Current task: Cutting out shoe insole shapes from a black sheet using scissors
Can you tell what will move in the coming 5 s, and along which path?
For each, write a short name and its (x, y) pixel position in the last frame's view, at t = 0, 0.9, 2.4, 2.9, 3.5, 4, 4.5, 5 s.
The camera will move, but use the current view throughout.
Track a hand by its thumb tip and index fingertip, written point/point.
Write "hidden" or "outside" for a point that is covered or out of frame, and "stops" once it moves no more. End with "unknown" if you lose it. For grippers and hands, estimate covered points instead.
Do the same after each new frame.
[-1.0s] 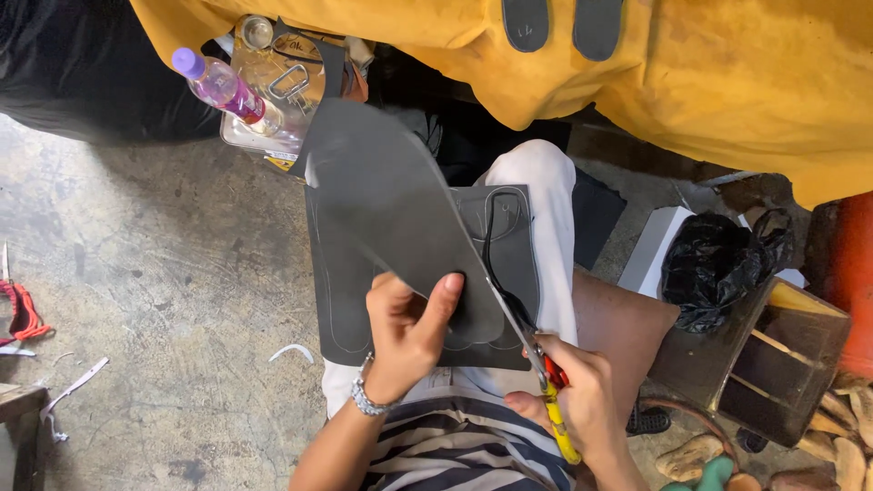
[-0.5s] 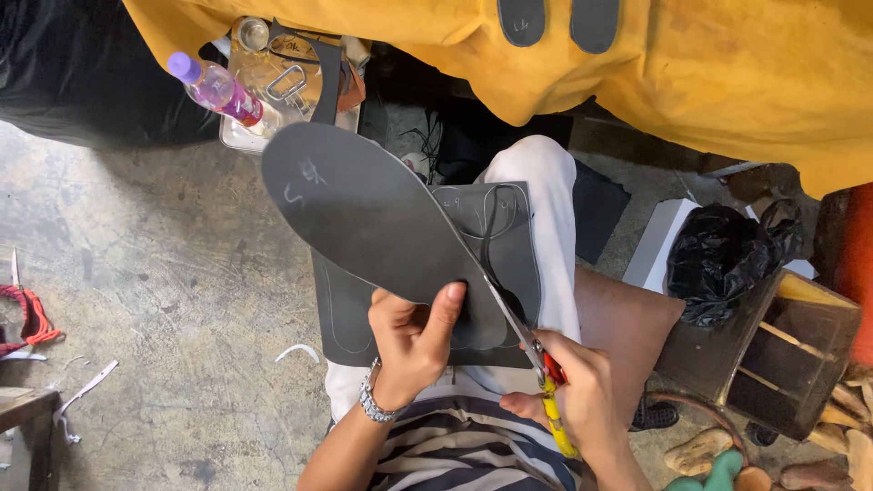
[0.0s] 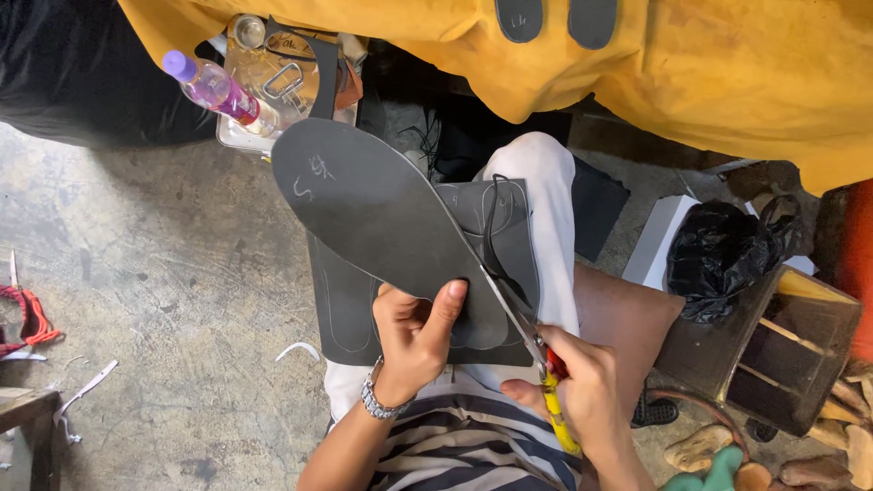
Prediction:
black insole cutout: (387, 226) (403, 230) (433, 233) (439, 244) (441, 240) (448, 247) (454, 251) (464, 253)
scissors with yellow and red handles: (537, 360) (534, 348) (539, 340) (538, 338) (537, 337) (537, 335) (545, 332) (553, 330)
left hand: (459, 282)/(429, 329) (472, 283)/(433, 322) (462, 247)/(415, 295) (467, 252)/(436, 291) (474, 258)/(419, 296) (479, 262)/(426, 298) (487, 265)/(427, 299) (491, 276)/(433, 303)
right hand: (503, 391)/(530, 343) (494, 386)/(523, 334) (500, 368)/(533, 331) (500, 369)/(528, 325) (499, 374)/(524, 319) (500, 372)/(528, 313) (507, 367)/(535, 313) (507, 367)/(544, 309)

